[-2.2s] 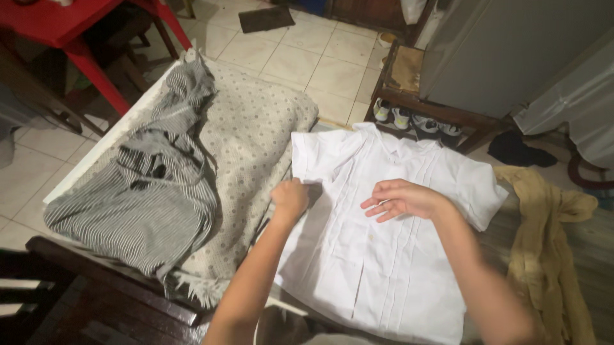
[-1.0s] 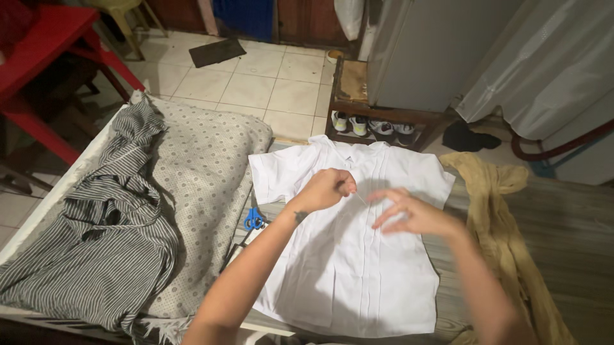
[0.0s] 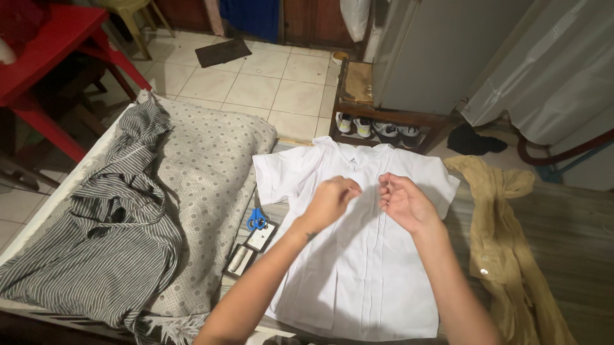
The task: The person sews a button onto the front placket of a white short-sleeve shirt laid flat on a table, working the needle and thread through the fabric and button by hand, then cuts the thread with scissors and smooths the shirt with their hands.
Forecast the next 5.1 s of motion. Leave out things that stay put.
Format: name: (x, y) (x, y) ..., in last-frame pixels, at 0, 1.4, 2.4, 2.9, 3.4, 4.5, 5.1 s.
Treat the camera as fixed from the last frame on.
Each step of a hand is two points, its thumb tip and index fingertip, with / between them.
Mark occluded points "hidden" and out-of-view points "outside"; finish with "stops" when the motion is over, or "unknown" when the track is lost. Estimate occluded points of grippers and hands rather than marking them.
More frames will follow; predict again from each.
needle with white thread: (365, 189) (360, 191) (272, 185) (213, 162) (182, 166) (214, 193) (333, 260)
small white button: hidden hidden hidden hidden hidden (277, 240) (352, 282)
left hand: (356, 193)/(357, 190) (350, 188)/(358, 187) (272, 185)/(270, 181) (211, 154)/(210, 157) (154, 152)/(161, 157) (221, 190)/(219, 194) (335, 276)/(335, 264)
right hand: (394, 180)/(386, 180) (370, 206)/(380, 207) unknown

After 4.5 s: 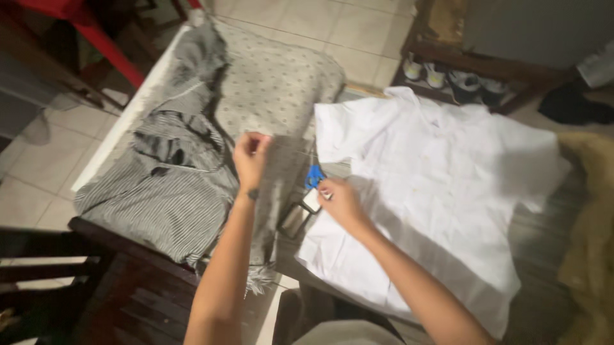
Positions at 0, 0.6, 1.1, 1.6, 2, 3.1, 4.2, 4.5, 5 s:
needle with white thread: (267, 140) (380, 224) (386, 230) (380, 231) (379, 231) (396, 213) (392, 216) (394, 212) (393, 209)
small white button: (325, 196) (395, 248) (393, 241) (384, 244) (385, 244) (400, 225) (400, 229) (400, 220) hidden
left hand: (274, 137)/(272, 141) (380, 240)/(381, 228) (389, 238)/(383, 233) (383, 245)/(384, 233) (387, 243)/(382, 235) (402, 225)/(403, 214) (401, 226)/(402, 216) (400, 219)/(397, 216) (409, 194)/(411, 170)
right hand: (323, 195)/(325, 191) (391, 247)/(392, 245) (393, 245)/(393, 242) (388, 246)/(389, 244) (394, 244)/(391, 243) (378, 249)/(370, 244) (405, 227)/(403, 221) (405, 217)/(400, 214) (402, 215)/(399, 213)

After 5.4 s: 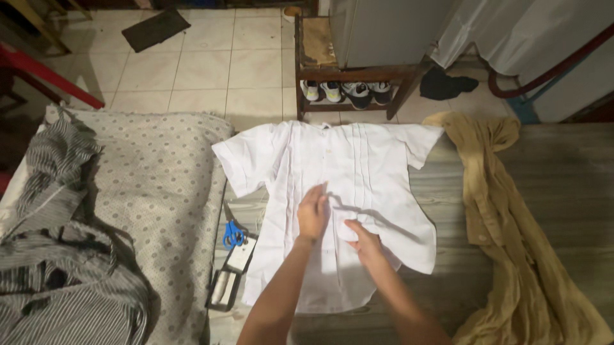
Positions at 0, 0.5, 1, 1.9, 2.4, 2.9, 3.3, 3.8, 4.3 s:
needle with white thread: (332, 228) (330, 226) (331, 228) (328, 225) (327, 222) (227, 184) (67, 174) (259, 185) (284, 214)
left hand: (325, 197)/(323, 185) (326, 227)/(327, 226) (329, 229)/(331, 227) (329, 226)/(331, 224) (336, 226)/(335, 226) (207, 169)/(211, 175) (3, 173)/(23, 172) (254, 177)/(257, 172) (282, 216)/(287, 208)
right hand: (346, 220)/(346, 217) (349, 224)/(347, 220) (345, 227)/(344, 222) (341, 229)/(338, 224) (340, 226)/(336, 223) (335, 225)/(334, 223) (344, 222)/(347, 220) (346, 224)/(348, 222) (345, 228)/(344, 225)

